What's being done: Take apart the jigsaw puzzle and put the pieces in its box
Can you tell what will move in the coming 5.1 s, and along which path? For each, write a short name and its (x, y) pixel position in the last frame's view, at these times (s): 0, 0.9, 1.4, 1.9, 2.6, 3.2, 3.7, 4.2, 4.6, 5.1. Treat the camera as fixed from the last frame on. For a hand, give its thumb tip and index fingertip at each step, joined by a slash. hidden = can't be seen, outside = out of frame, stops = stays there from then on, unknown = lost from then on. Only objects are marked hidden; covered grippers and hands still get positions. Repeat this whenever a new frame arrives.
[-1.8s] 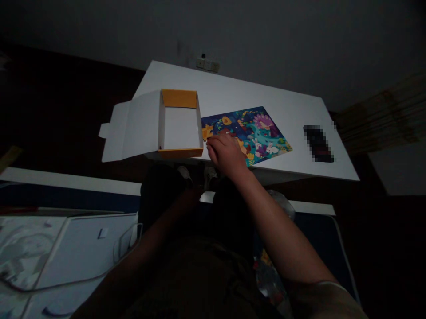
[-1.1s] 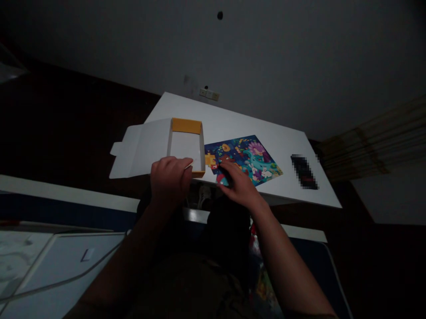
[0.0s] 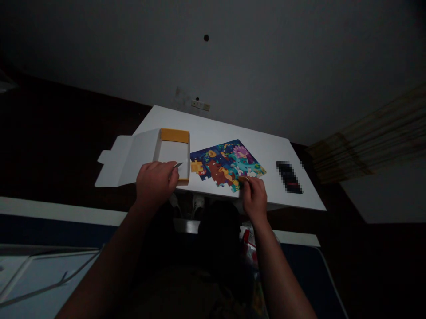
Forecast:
orange cardboard box with white lid: (162, 155) (160, 155) (161, 155) (162, 153) (161, 154) (154, 142) stops
yellow patterned puzzle piece: (239, 183) (184, 149) (175, 161) hidden hidden hidden hidden hidden hidden hidden
yellow puzzle piece: (197, 167) (197, 167) (197, 167) (194, 171) (178, 158) stops
orange and brown puzzle piece: hidden hidden hidden hidden hidden (226, 175) (226, 175) (226, 179) (227, 180) (186, 148)
left hand: (175, 170)/(177, 168) (175, 171)/(176, 176) (175, 171)/(177, 173) (176, 168)/(179, 168) (174, 185)/(180, 177) (217, 197)/(225, 182) (220, 195)/(225, 188) (221, 195)/(227, 186) (214, 179)/(221, 174) (181, 155)/(186, 148)
right hand: (246, 182)/(242, 178) (191, 150)/(188, 148) (190, 150)/(183, 147) (194, 193)/(190, 177) (196, 156)/(190, 147) (227, 195)/(227, 179) (234, 197)/(229, 191) (233, 188)/(228, 180) (234, 190)/(228, 180) (225, 196)/(222, 181)

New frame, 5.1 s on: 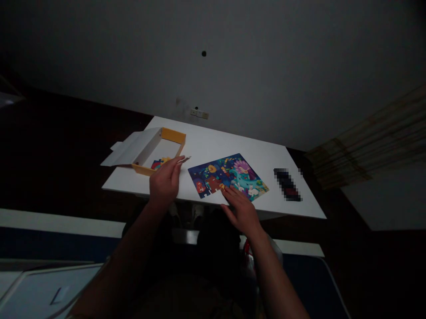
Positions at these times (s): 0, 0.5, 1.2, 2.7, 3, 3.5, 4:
orange and brown puzzle piece: (184, 159) (167, 159) (168, 163) hidden hidden hidden hidden
left hand: (179, 165)/(184, 159) (176, 177)/(180, 167) (209, 203)/(219, 192) unknown
right hand: (224, 205)/(220, 190) (227, 208)/(221, 199) (229, 205)/(222, 197) (208, 189)/(203, 186) (208, 192)/(202, 188) (208, 200)/(202, 191) (216, 210)/(201, 202)

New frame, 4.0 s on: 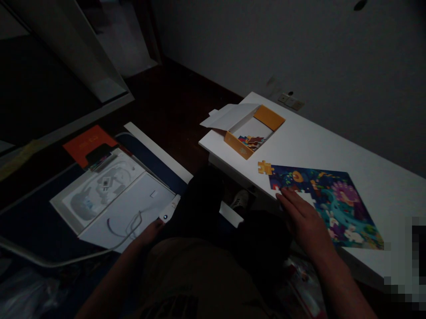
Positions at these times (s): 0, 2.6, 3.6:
white power bank with cable: (168, 211) (172, 209) (238, 221)
left hand: (169, 224)/(168, 227) (168, 197)/(164, 201) (227, 214)/(235, 206)
right hand: (287, 212)/(274, 195) (301, 259)/(303, 260) (256, 206)/(242, 198)

